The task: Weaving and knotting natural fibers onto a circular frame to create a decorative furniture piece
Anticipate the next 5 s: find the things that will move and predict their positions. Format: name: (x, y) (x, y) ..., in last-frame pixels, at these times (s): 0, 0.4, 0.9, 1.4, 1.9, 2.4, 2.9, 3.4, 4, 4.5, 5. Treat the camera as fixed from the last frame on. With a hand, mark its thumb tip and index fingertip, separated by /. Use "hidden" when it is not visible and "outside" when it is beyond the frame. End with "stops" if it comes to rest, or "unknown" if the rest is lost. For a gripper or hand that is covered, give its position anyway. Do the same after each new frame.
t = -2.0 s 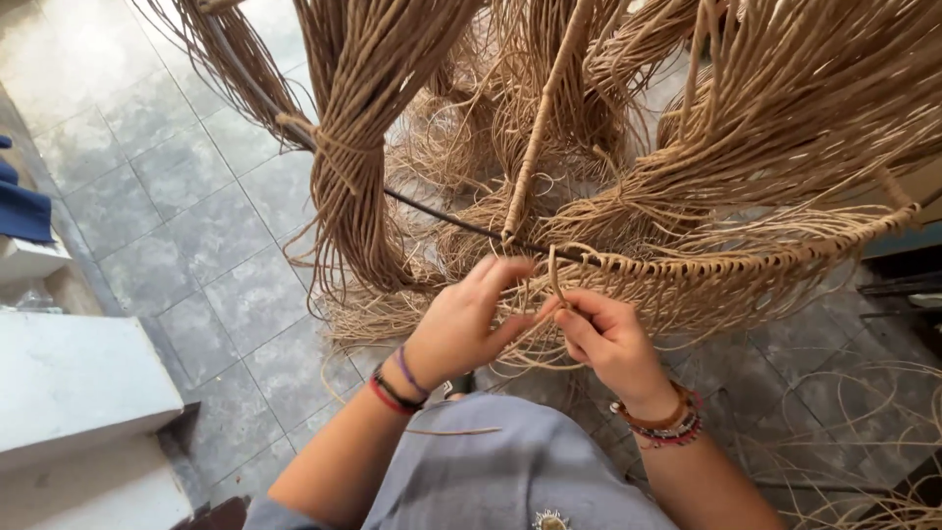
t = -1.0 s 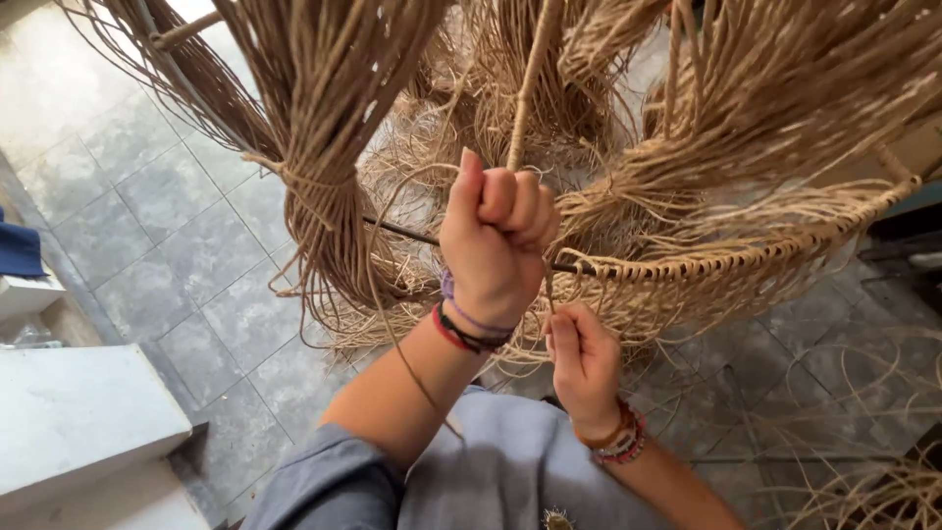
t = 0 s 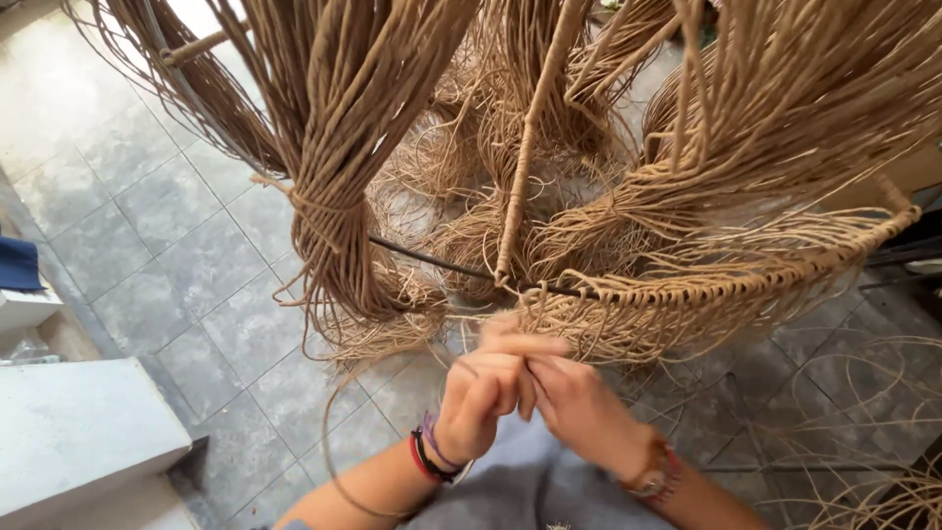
tan fiber strand: (521, 312) (523, 316) (513, 288) (593, 298) hidden hidden hidden hidden hidden hidden hidden
left hand: (491, 372)/(492, 422) (478, 334)/(469, 381) (514, 353)/(522, 350) (534, 365)/(535, 367) outside/(768, 529) outside outside outside outside outside outside
right hand: (528, 380)/(535, 395) (558, 293)/(563, 279) (560, 291)/(532, 270) (578, 291)/(585, 281) (792, 516)/(787, 475) outside outside outside outside outside outside

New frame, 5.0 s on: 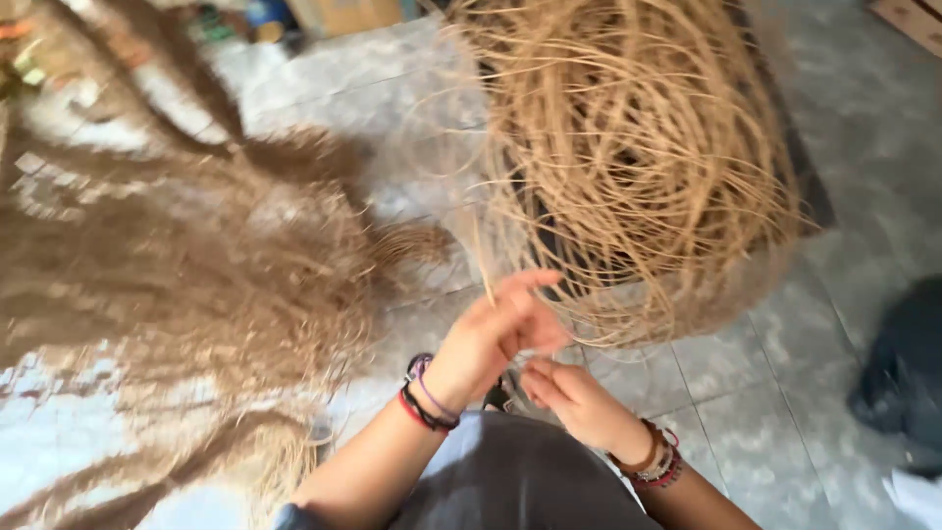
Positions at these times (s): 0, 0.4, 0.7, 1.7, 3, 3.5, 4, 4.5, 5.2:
tan fiber strand: (495, 302) (488, 307) (337, 352) (234, 411) (197, 437) (170, 452) (160, 465) (83, 514) (28, 490)
left hand: (534, 311)/(557, 291) (486, 408)/(474, 402) (323, 345)/(350, 351) (222, 426)/(237, 435) (163, 488)/(146, 486) (145, 510)/(88, 472) outside/(105, 503) outside outside/(12, 524)
right hand: (527, 373)/(532, 397) (478, 313)/(453, 318) (401, 388)/(387, 394) (301, 415)/(284, 405) (240, 414)/(245, 421) (246, 371)/(250, 375) (214, 398)/(231, 396) (133, 450)/(150, 445) (65, 450)/(63, 449)

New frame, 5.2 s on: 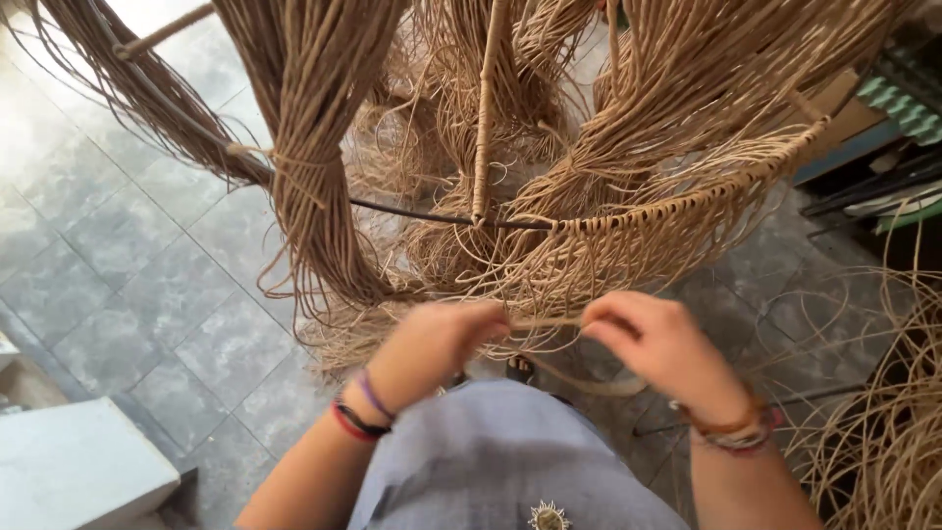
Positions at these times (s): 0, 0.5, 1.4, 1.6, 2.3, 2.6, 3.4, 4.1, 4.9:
tan fiber strand: (542, 321) (543, 311) (526, 222) (515, 233) (538, 243) (546, 235) (532, 261) (534, 251) (526, 268)
left hand: (509, 334)/(510, 326) (496, 301)/(491, 300) (514, 275)/(520, 231) (508, 252)/(511, 210) (540, 254)/(534, 255) (546, 216)/(539, 198) (529, 302)/(521, 297) (530, 256)/(521, 210) (474, 293)/(477, 277)
right hand: (585, 327)/(577, 321) (600, 324)/(607, 330) (567, 194)/(554, 179) (532, 219)/(526, 217) (540, 278)/(546, 264) (556, 252)/(553, 234) (542, 273)/(537, 277) (538, 271)/(531, 273) (520, 277)/(522, 290)

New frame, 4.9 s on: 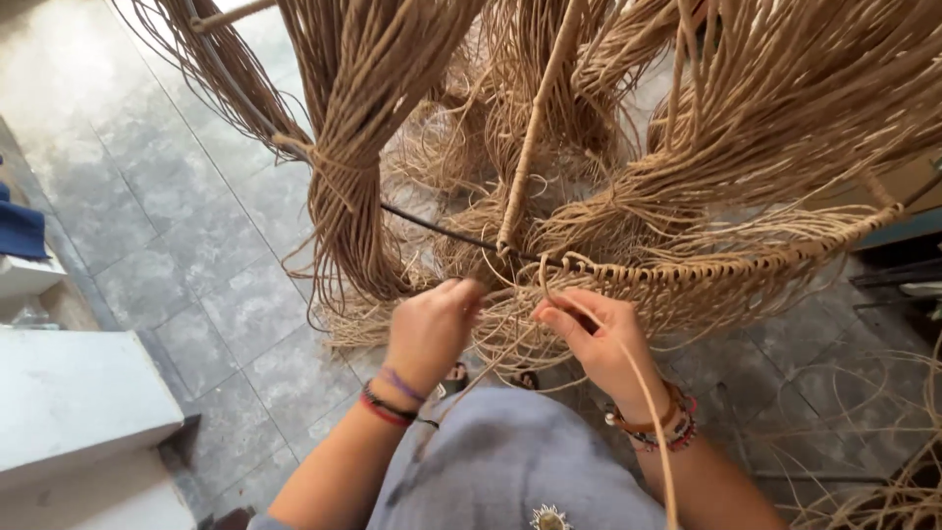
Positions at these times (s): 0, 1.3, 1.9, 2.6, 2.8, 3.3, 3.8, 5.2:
tan fiber strand: (543, 291) (539, 285) (529, 280) (513, 284) (512, 287) (512, 277) (528, 273) hidden
left hand: (487, 306)/(493, 290) (517, 343)/(530, 296) (488, 179)/(499, 233) (475, 323)/(491, 344) (436, 300)/(454, 351) (499, 330)/(487, 354) (461, 336)/(505, 327) outside
right hand: (535, 301)/(534, 314) (540, 313)/(526, 313) (530, 309)/(519, 304) (513, 336)/(507, 341) (532, 348)/(537, 355) (527, 270)/(536, 273) (536, 275)/(542, 249) outside

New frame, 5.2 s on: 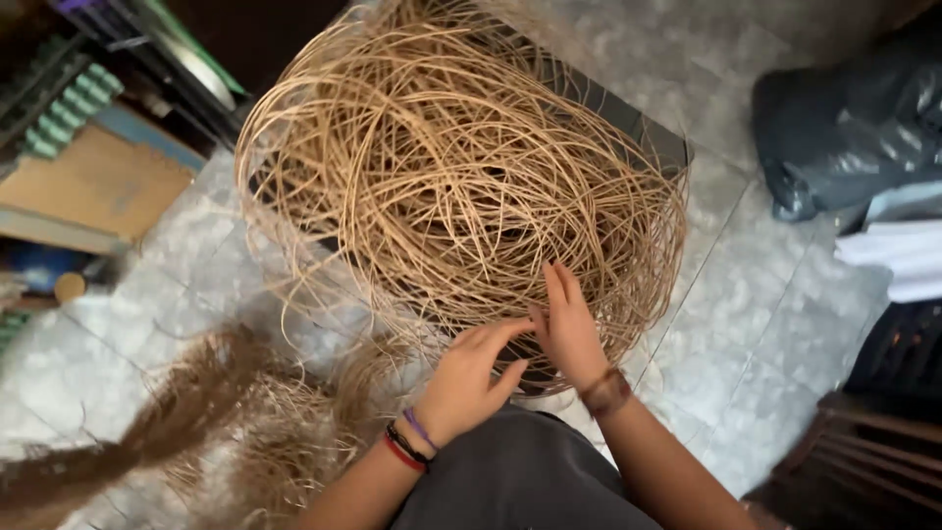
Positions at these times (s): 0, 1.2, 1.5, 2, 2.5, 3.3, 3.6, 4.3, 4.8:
tan fiber strand: hidden (664, 362) (726, 386) (648, 518) (696, 508) (727, 402) (713, 349) (722, 336) (730, 319)
left hand: (525, 360)/(532, 326) (615, 348)/(625, 321) (618, 425)/(638, 441) outside/(635, 510) (687, 507)/(707, 497) (730, 389)/(734, 390) (662, 299)/(678, 320) (675, 297)/(701, 299) (653, 236)/(667, 253)
right hand: (532, 307)/(543, 262) (688, 438)/(658, 434) (736, 414)/(724, 444) (688, 524)/outside (712, 513)/(694, 526) (768, 408)/(729, 406) (776, 401)/(745, 399) (781, 391)/(736, 386) (815, 399)/(772, 394)

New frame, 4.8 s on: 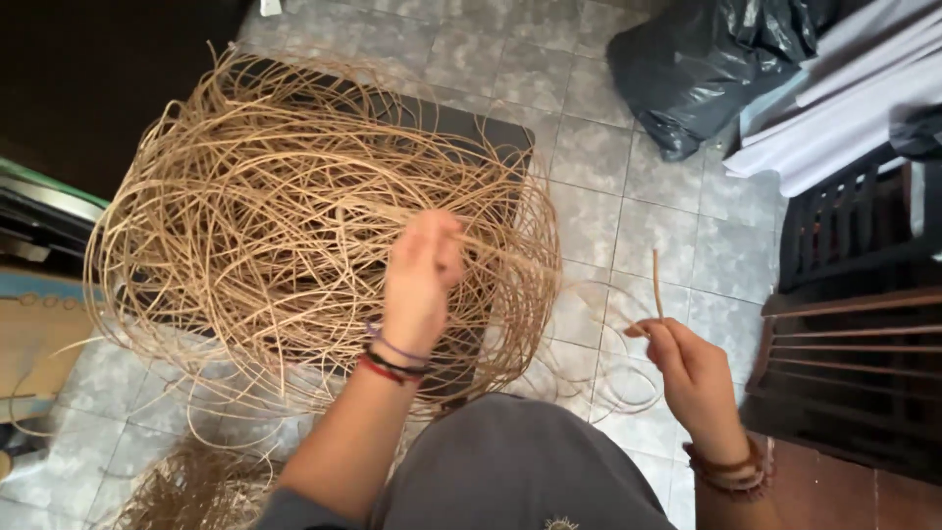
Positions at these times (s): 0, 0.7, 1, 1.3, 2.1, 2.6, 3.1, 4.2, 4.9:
tan fiber strand: (552, 280) (555, 281) (555, 285) (551, 268) (497, 403) outside outside outside outside
left hand: (453, 230)/(469, 242) (505, 253)/(510, 275) (539, 261)/(554, 285) (460, 223)/(476, 232) (481, 417)/(521, 376) outside outside outside outside
right hand: (652, 324)/(623, 331) (609, 306)/(588, 313) (572, 295)/(549, 303) (618, 301)/(597, 319) (533, 413)/(535, 419) (544, 521)/(540, 520) outside outside outside

